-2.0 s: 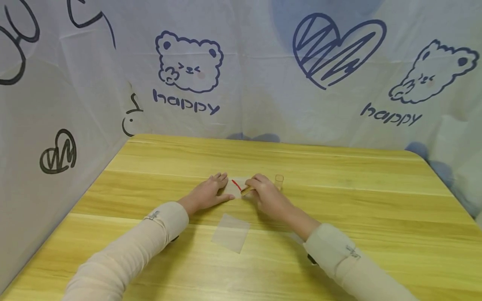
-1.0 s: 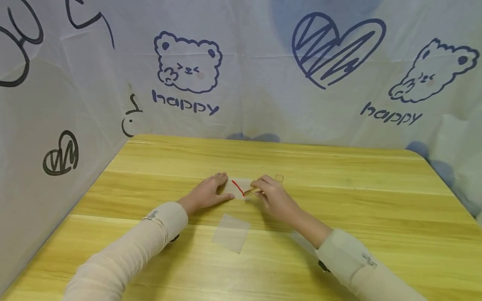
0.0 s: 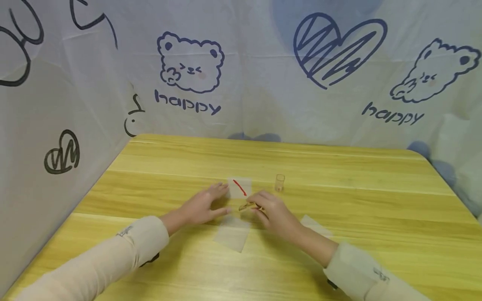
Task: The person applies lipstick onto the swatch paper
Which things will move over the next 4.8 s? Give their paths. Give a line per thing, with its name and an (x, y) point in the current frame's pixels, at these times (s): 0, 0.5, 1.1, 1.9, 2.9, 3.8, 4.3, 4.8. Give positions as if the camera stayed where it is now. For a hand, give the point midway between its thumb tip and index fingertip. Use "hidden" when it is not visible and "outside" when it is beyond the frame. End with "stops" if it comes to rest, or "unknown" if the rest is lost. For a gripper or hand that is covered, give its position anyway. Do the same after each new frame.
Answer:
red lipstick in metallic tube: (249, 207) (246, 211) (239, 218) (237, 219) (234, 220) (234, 221) (235, 223) (236, 225)
right hand: (246, 203) (243, 208) (237, 215) (234, 215) (232, 216) (233, 216) (234, 219) (236, 221)

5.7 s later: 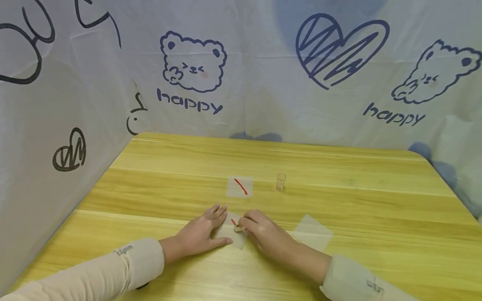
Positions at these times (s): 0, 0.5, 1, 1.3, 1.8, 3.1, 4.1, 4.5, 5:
red lipstick in metallic tube: (240, 228) (241, 231) (243, 234) (243, 235) (243, 238) (261, 215) (289, 207) (303, 209) (313, 215)
right hand: (240, 223) (241, 226) (243, 227) (243, 229) (243, 231) (259, 212) (285, 207) (298, 209) (307, 213)

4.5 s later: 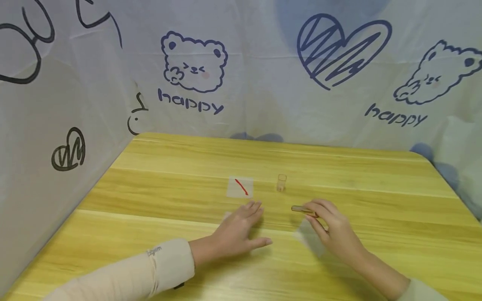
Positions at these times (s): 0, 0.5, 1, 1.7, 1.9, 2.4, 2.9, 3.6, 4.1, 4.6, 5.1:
red lipstick in metallic tube: (304, 210) (314, 217) (317, 221) (316, 222) (316, 222) (316, 222) (316, 224) (316, 222) (316, 223) (317, 225) (319, 228)
left hand: (265, 220) (281, 224) (294, 230) (303, 232) stops
right hand: (299, 210) (308, 214) (312, 219) (309, 218) (310, 218) (310, 218) (310, 220) (310, 218) (310, 218) (312, 221) (314, 222)

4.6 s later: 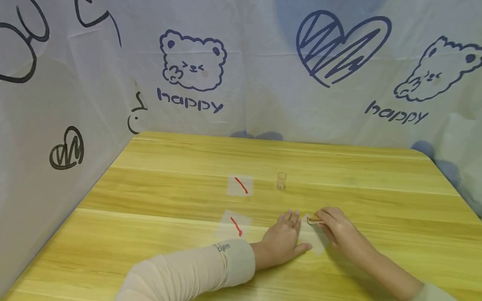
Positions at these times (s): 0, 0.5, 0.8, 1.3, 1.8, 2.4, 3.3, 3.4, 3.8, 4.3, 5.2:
red lipstick in metallic tube: (316, 222) (318, 224) (319, 226) (320, 228) (321, 230) (322, 234) (325, 242) (325, 242) (326, 245) (326, 248) (332, 249)
right hand: (311, 217) (313, 219) (315, 221) (315, 223) (318, 226) (318, 230) (320, 237) (321, 238) stops

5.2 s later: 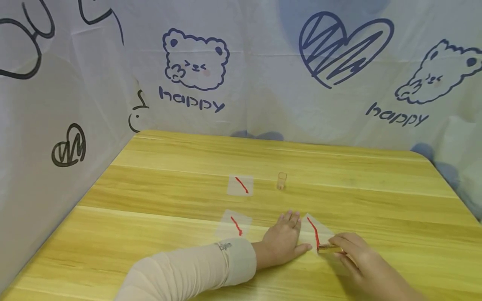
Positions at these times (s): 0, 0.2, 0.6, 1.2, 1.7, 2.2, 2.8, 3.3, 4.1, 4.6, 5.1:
red lipstick in metallic tube: (331, 249) (338, 232) (343, 219) (340, 217) (336, 214) (326, 206) (292, 209) (269, 214) (264, 213) stops
right hand: (322, 241) (330, 227) (338, 216) (336, 214) (332, 212) (323, 207) (293, 209) (268, 213) (260, 217) stops

